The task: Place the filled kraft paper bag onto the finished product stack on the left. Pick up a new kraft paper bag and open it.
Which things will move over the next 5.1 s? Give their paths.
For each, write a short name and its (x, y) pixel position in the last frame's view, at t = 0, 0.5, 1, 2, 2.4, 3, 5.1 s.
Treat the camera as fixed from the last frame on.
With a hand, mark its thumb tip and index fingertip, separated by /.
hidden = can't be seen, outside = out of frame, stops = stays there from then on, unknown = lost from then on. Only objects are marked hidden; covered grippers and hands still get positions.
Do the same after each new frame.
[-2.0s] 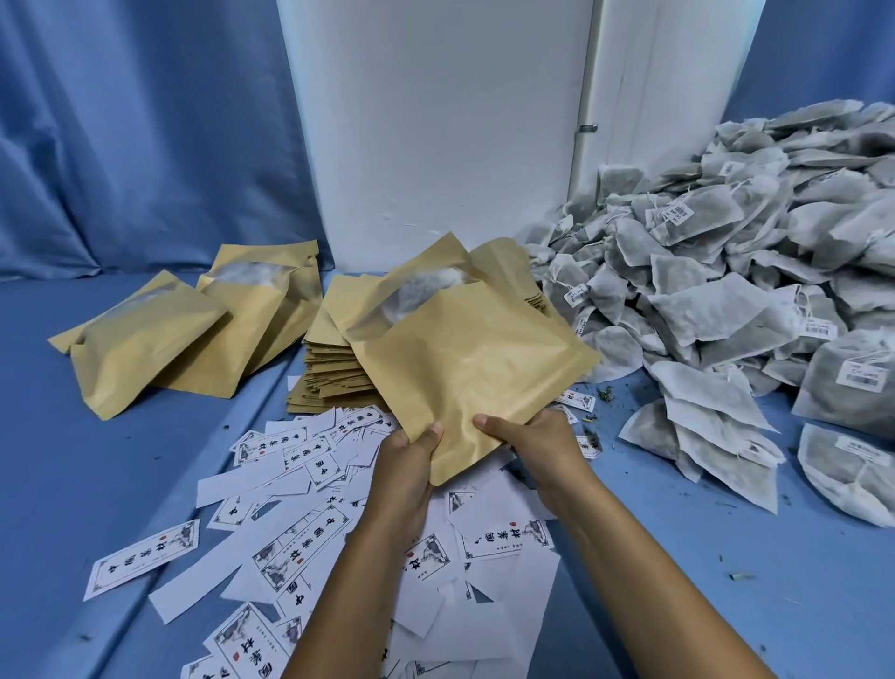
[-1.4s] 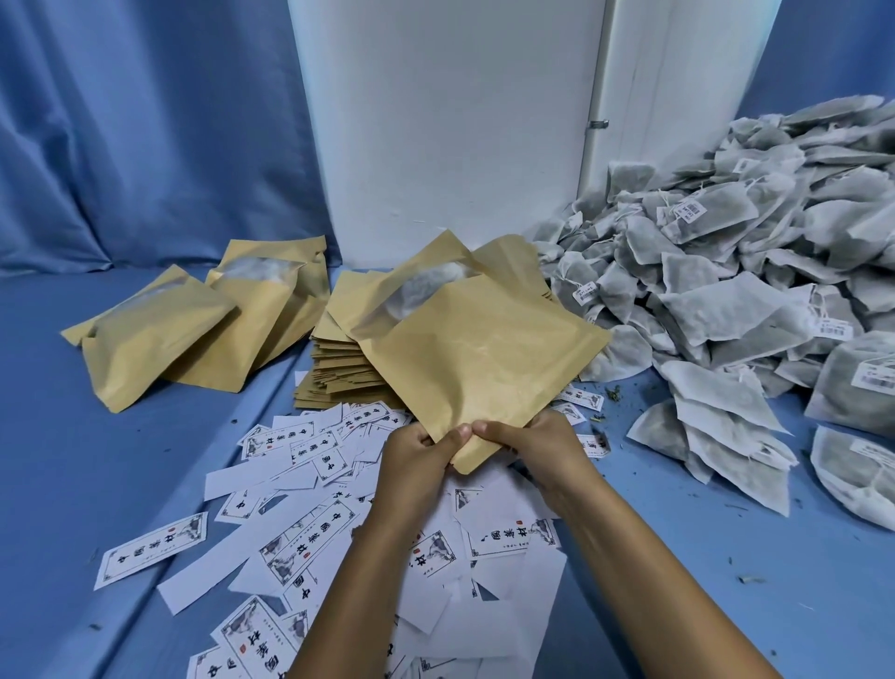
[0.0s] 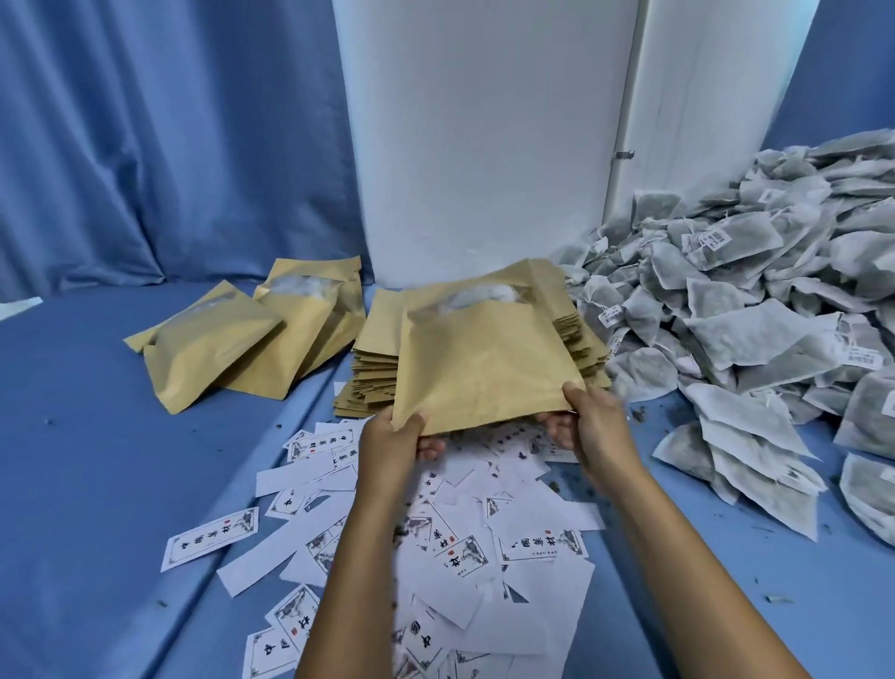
filled kraft paper bag with window: (482, 353) (317, 292) (181, 301) stops
kraft paper bag with window: (385, 322) (385, 322) (444, 314) (365, 403) (370, 477) (447, 464) (477, 474)
left hand: (421, 410)/(425, 406) (200, 354)/(190, 328) (319, 368)/(321, 382) (492, 353)/(465, 367) (492, 418)/(482, 431) (540, 409)/(528, 409) (542, 409)/(555, 420)
right hand: (566, 385)/(552, 387) (361, 316)/(348, 308) (477, 377)/(464, 369) (445, 483)/(453, 485) (500, 452)/(508, 435) (537, 436)/(524, 418) (562, 435)/(558, 444)

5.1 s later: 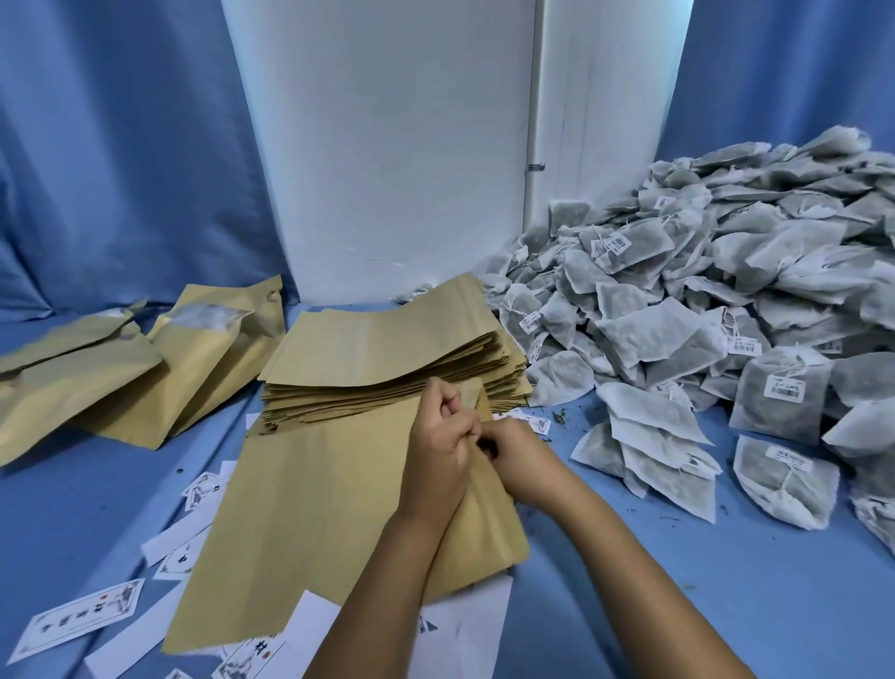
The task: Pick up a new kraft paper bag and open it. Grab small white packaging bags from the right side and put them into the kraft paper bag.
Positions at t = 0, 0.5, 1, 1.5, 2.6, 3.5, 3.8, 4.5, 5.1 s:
kraft paper bag with window: (350, 518) (456, 484) (477, 442) (483, 477) (483, 473) (489, 484) (478, 479) (340, 434) (317, 506)
bunch of small white sachets: (657, 424) (657, 424) (657, 424) (666, 396) hidden hidden hidden hidden hidden
bunch of small white sachets: (646, 469) (646, 469) (646, 469) (646, 469) (646, 469) (621, 431) (647, 392) hidden hidden
white printed label card: hidden hidden hidden hidden hidden hidden hidden (534, 488) (467, 520)
left hand: (454, 427)/(466, 437) (582, 398)/(590, 417) (634, 375)/(590, 396) (624, 384)/(574, 409) (586, 341)/(549, 380) (603, 366)/(562, 398) (593, 373)/(551, 404) (523, 340)/(474, 367) (439, 402)/(397, 432)

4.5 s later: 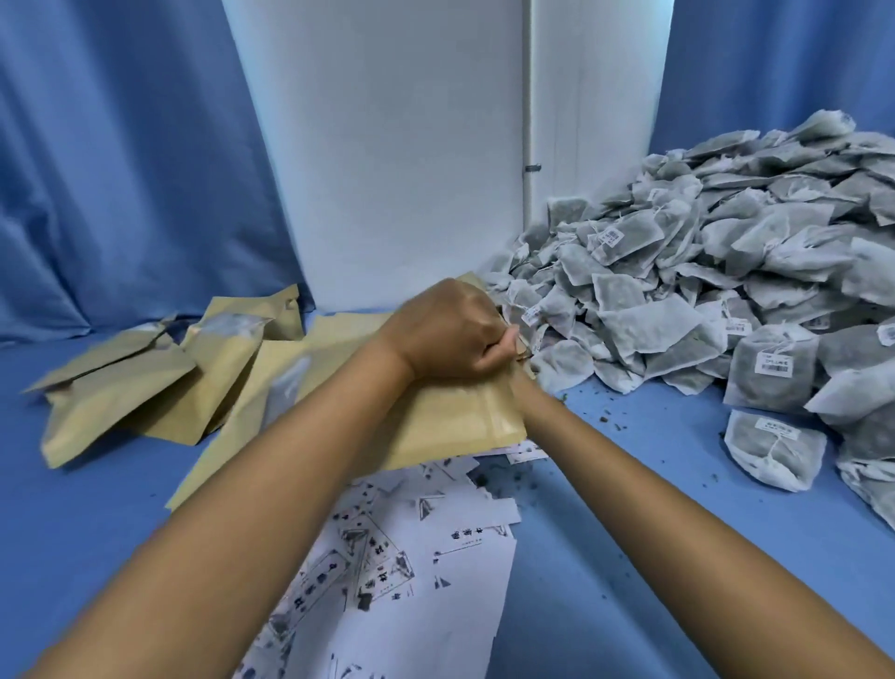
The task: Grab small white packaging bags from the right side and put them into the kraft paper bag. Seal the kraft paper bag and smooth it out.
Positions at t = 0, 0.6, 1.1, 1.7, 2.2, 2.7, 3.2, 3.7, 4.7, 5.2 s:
kraft paper bag with window: (357, 413) (340, 477) (348, 467) (343, 456) (361, 283) (417, 354) (400, 351) (382, 353) (399, 375) (409, 368)
white printed label card: (526, 452) (472, 488) hidden hidden hidden hidden hidden hidden hidden hidden
left hand: (511, 324)/(470, 351) (442, 385)/(406, 413) (477, 384)/(448, 415) (440, 368)/(420, 398) (386, 322)/(355, 274) (397, 411)/(401, 410) (372, 409)/(399, 412) (382, 417)/(396, 404) (420, 440)/(423, 424) (419, 450)/(422, 428)
right hand: (469, 331)/(458, 346) (471, 501)/(485, 491) unknown

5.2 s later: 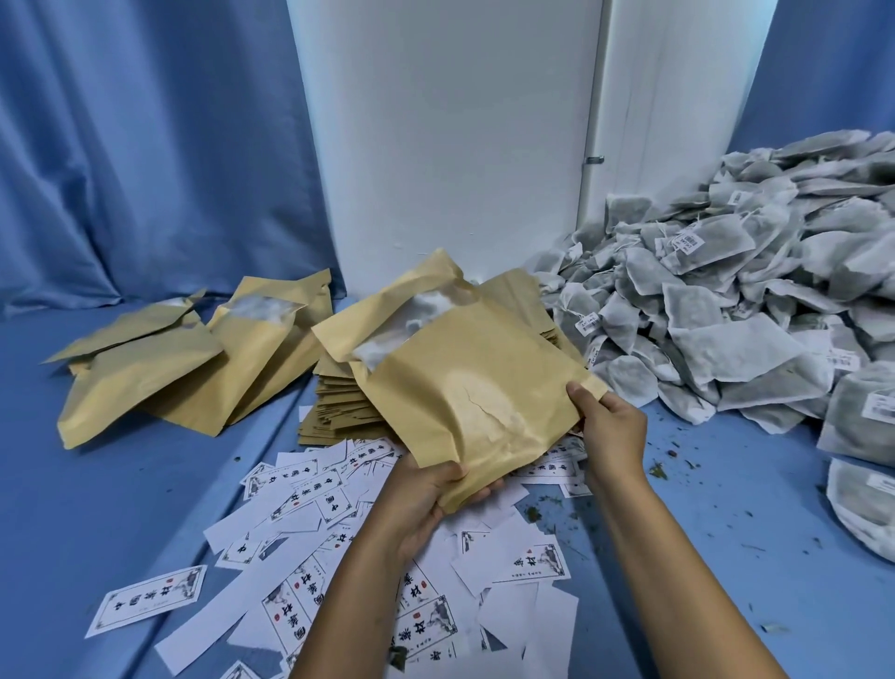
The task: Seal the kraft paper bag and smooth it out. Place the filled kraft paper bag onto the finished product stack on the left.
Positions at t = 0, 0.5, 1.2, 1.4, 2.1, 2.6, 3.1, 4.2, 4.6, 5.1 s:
kraft paper bag with window: (459, 378) (446, 376) (443, 370) (448, 370) (455, 373) (465, 373) (463, 372) (470, 358) (347, 335) (167, 308)
left hand: (467, 475)/(470, 449) (457, 465)/(464, 445) (454, 467)/(463, 449) (453, 467)/(459, 445) (465, 471)/(463, 474) (458, 456)/(463, 481) (446, 461)/(438, 477) (414, 422)/(420, 415) (275, 408)/(283, 392) (208, 373)/(200, 386)
right hand: (568, 385)/(566, 386) (536, 399)/(539, 414) (503, 425)/(507, 433) (499, 432)/(517, 439) (471, 459)/(478, 445) (459, 462)/(470, 434) (501, 423)/(508, 417) (557, 395)/(546, 386) (435, 378)/(441, 351) (369, 407)/(392, 357)

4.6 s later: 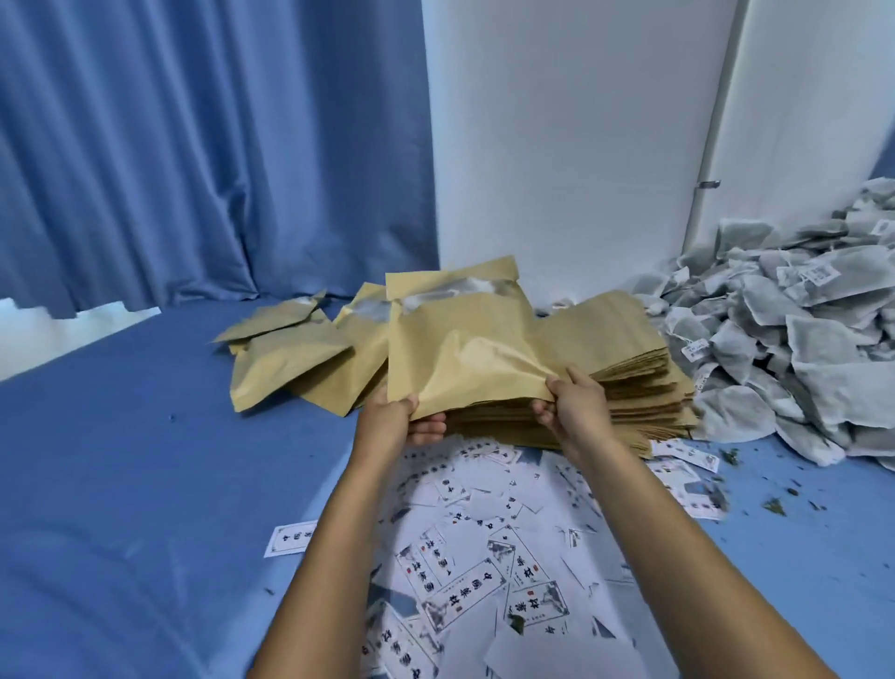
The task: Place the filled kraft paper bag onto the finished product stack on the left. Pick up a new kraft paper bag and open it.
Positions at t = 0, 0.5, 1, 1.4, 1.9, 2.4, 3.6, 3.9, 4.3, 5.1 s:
kraft paper bag with window: (461, 340) (315, 305) (306, 388) stops
kraft paper bag with window: (594, 336) (594, 336) (536, 375) (577, 434) (593, 515) (599, 511) (623, 505) (617, 504) (661, 530) (712, 511)
left hand: (411, 396)/(417, 383) (358, 361)/(346, 372) (455, 380)/(441, 386) (456, 431)/(446, 410) (728, 466)/(715, 514) (738, 463)/(712, 491) (744, 505)/(749, 506) (785, 496)/(767, 493) (878, 502)/(862, 506) outside
right hand: (550, 385)/(554, 361) (479, 406)/(500, 363) (530, 434)/(530, 445) (673, 425)/(672, 425) (737, 481)/(722, 504) (740, 485)/(712, 481) (763, 519)/(763, 505) (763, 490)/(765, 505) unknown

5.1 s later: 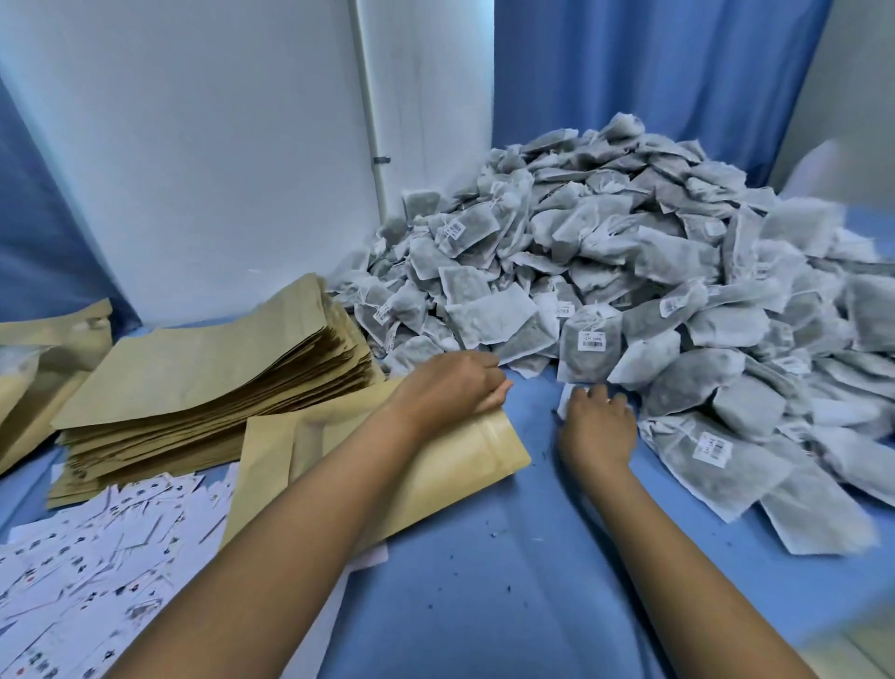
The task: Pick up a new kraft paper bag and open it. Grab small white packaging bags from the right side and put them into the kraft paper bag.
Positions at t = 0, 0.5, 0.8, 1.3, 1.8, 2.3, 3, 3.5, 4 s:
kraft paper bag with window: (371, 462) (426, 463) (420, 459) (396, 449) (375, 426) (364, 462) (363, 462) (307, 457) (223, 457)
small white sachets with barcode tag: (580, 406) (596, 380) (568, 350) hidden hidden hidden hidden hidden hidden
handful of small white sachets: (664, 311) (664, 311) (664, 311) (664, 311) (664, 311) (659, 324) (576, 322) hidden hidden
left hand: (504, 377)/(477, 389) (550, 372)/(525, 385) (539, 367)/(520, 379) (526, 355)/(503, 374) (516, 347)/(497, 368) (476, 345)/(458, 371) (461, 338)/(445, 367) (403, 319)/(382, 354) (273, 287)/(248, 338)
right hand: (571, 415)/(581, 400) (615, 380)/(626, 377) (581, 358)/(596, 370) (494, 396)/(505, 406) (491, 384)/(483, 370) (635, 343)/(646, 325) (564, 338)/(567, 333) unknown

